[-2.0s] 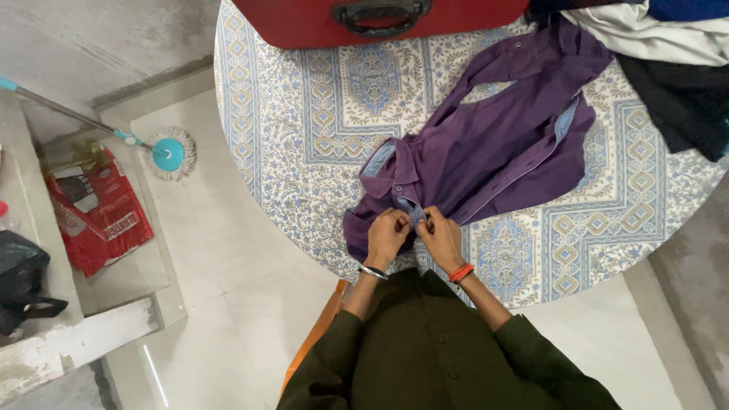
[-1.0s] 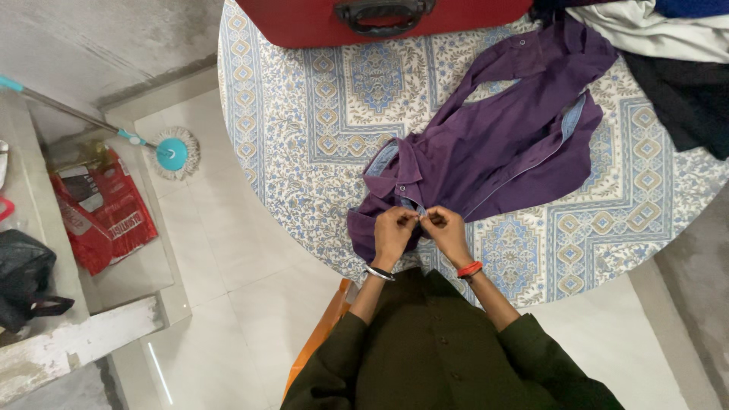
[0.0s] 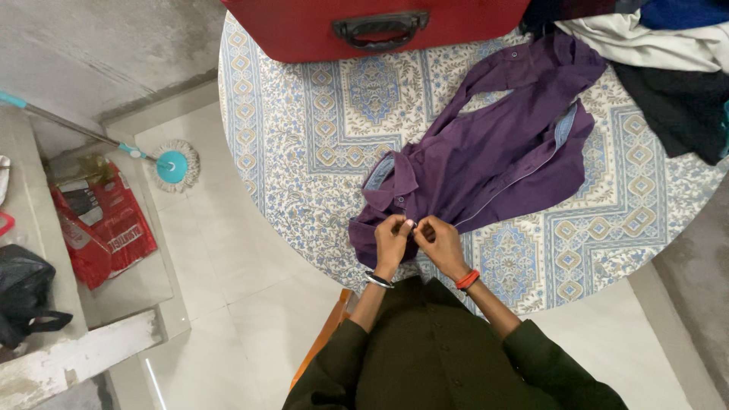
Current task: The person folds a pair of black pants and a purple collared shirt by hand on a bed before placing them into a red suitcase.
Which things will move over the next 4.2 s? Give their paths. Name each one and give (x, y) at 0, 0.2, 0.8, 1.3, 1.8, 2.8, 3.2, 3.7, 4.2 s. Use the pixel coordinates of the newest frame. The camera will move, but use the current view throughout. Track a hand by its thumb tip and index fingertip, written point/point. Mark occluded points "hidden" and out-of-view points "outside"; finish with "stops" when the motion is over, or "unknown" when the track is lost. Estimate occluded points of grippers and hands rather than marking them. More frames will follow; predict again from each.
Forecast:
left hand: (409, 221)/(408, 222) (409, 222)/(399, 214) (408, 222)/(405, 219) (331, 205)/(325, 189) (416, 246)/(408, 227) (429, 210)/(424, 204) (426, 217)/(421, 207) (431, 221)/(430, 215) (436, 224)/(435, 222)
right hand: (414, 231)/(420, 229) (416, 228)/(421, 225) (430, 201)/(429, 203) (446, 174)/(443, 179) (447, 175)/(444, 179) (439, 217)/(443, 211) (442, 221)/(446, 213) (442, 225)/(441, 216) (447, 218)/(446, 214)

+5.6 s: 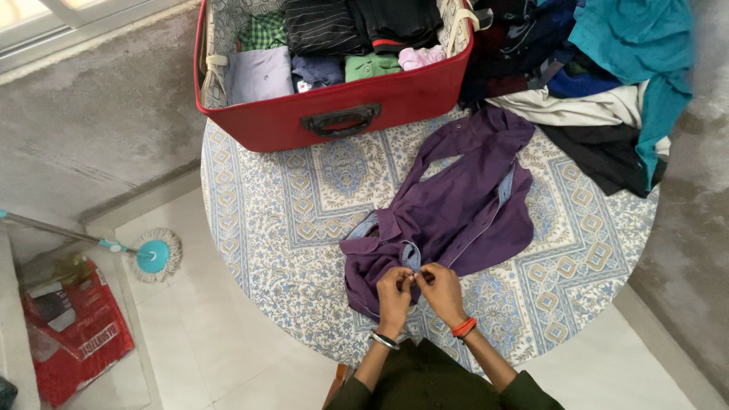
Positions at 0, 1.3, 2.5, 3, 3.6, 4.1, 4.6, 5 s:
left hand: (409, 276)/(409, 273) (400, 278)/(393, 268) (407, 278)/(409, 287) (410, 275)/(416, 279) (412, 270)/(418, 270) (414, 272)/(417, 268) (413, 284)/(408, 274) (413, 290)/(411, 284)
right hand: (416, 274)/(419, 272) (406, 284)/(410, 282) (412, 284)/(416, 280) (420, 276)/(417, 274) (421, 273)/(419, 262) (423, 276)/(425, 270) (424, 285)/(420, 284) (424, 292)/(421, 293)

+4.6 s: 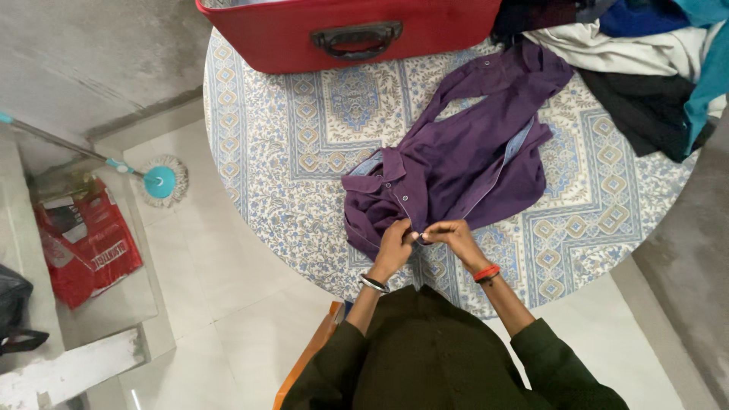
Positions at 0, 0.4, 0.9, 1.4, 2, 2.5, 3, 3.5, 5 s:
purple collared shirt: (459, 153) (456, 154) (452, 152) (453, 150) (449, 149) (444, 150) (440, 150) (443, 148) (421, 144)
left hand: (416, 235)/(412, 225) (415, 241)/(414, 234) (411, 232)/(407, 229) (409, 235)/(406, 234) (394, 214)/(398, 212) (392, 201)/(388, 192) (396, 205)/(391, 195) (384, 193)/(385, 190) (292, 130)/(283, 126)
right hand: (427, 237)/(423, 235) (427, 245)/(423, 245) (414, 231)/(417, 230) (417, 232)/(414, 233) (403, 220)/(408, 211) (398, 198)/(402, 192) (404, 197)/(402, 198) (398, 213)/(395, 192) (513, 126)/(521, 140)

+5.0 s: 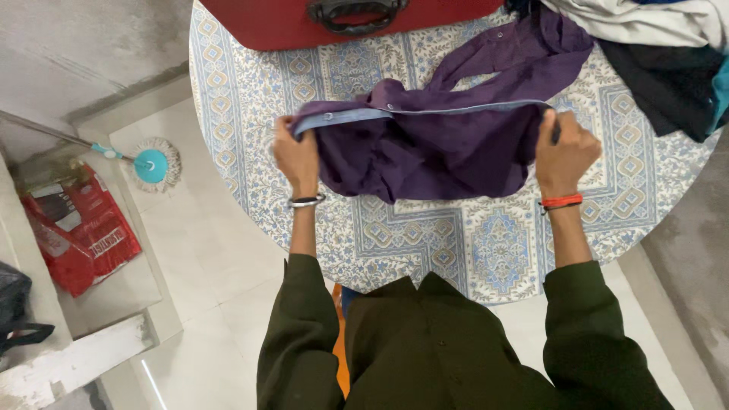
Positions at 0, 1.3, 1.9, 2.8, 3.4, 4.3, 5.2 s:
purple collared shirt: (444, 134) (417, 127) (411, 133) (421, 133) (419, 131) (414, 130) (415, 139)
left hand: (305, 120)/(295, 117) (313, 149)/(302, 129) (357, 209)/(353, 189) (394, 175)/(390, 178) (398, 143)/(393, 141) (403, 155)/(402, 153) (404, 169)/(405, 168)
right hand: (545, 113)/(553, 128) (468, 76)/(470, 70) (470, 208)/(464, 177) (452, 164)/(456, 164) (433, 130)/(434, 132) (413, 161)/(414, 156) (410, 178)/(409, 170)

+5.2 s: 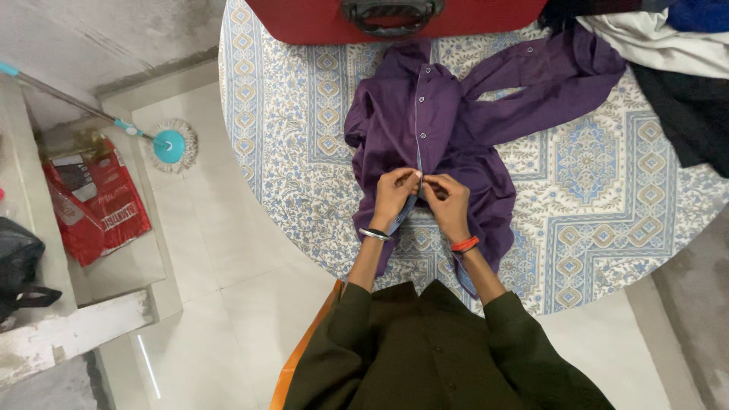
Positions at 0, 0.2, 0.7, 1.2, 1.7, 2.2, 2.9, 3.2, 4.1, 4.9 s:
left hand: (419, 174)/(420, 174) (421, 176)/(420, 175) (421, 178)/(420, 174) (423, 180)/(422, 168) (409, 182)/(411, 172) (412, 188)/(412, 183) (417, 209)/(415, 207) (423, 218)/(419, 215) (432, 214)/(432, 209) (431, 214)/(430, 210)
right hand: (424, 184)/(424, 176) (423, 184)/(426, 179) (431, 184)/(428, 183) (433, 181)/(433, 177) (426, 213)/(440, 203) (426, 200)/(434, 192) (435, 210)/(438, 198) (444, 206)/(443, 201) (441, 217)/(445, 210) (439, 220)/(437, 213)

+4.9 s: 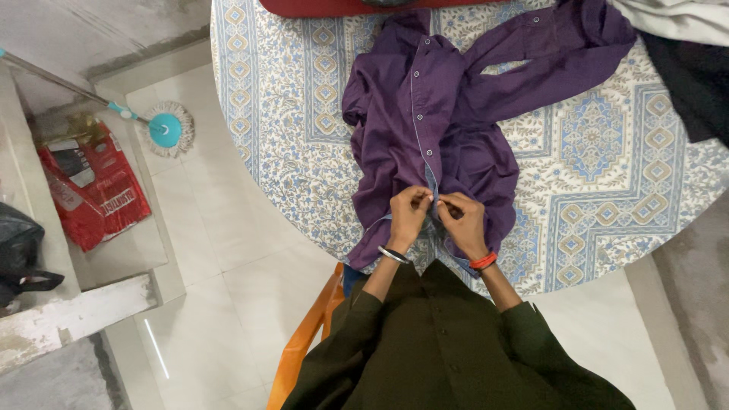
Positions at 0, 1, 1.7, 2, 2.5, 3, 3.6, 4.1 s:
left hand: (431, 196)/(430, 192) (429, 196)/(426, 194) (398, 205)/(401, 198) (411, 215)/(408, 208) (414, 220)/(411, 217) (427, 224)/(424, 223) (423, 224)/(421, 221) (434, 223)/(425, 225)
right hand: (439, 202)/(438, 194) (442, 199)/(440, 196) (449, 228)/(451, 222) (442, 227)/(440, 228) (446, 223)/(444, 222) (432, 224)/(435, 219) (431, 227)/(430, 225) (432, 226)/(433, 224)

